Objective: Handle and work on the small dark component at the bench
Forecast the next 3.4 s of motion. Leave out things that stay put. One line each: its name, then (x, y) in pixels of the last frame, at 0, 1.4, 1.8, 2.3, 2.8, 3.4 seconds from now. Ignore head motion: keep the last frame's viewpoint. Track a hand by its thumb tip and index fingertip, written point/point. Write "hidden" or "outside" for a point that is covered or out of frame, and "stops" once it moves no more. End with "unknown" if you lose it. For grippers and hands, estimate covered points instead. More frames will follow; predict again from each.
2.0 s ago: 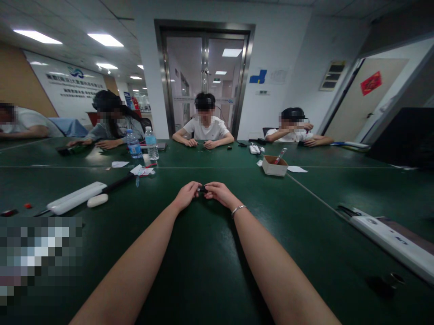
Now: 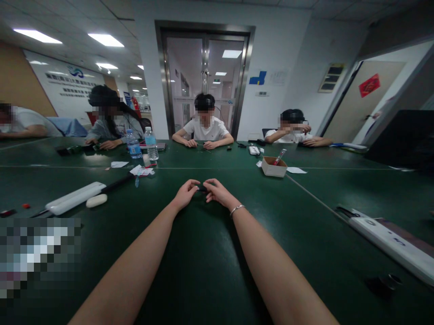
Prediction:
right hand: (204, 185)/(206, 182) (202, 191)/(207, 180) (204, 186)/(207, 183) (203, 188)/(206, 183) (203, 187)/(206, 183) (201, 198)/(202, 186)

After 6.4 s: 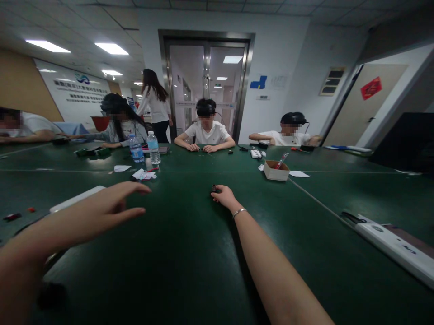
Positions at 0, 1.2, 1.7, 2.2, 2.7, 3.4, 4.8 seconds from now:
small black component: (214, 190) (208, 190) stops
left hand: (154, 208)/(159, 192) (206, 190)/(205, 187) (205, 187)/(204, 192) (201, 184)/(201, 195) (202, 184)/(201, 197) (204, 186)/(203, 195) (202, 188)/(205, 189)

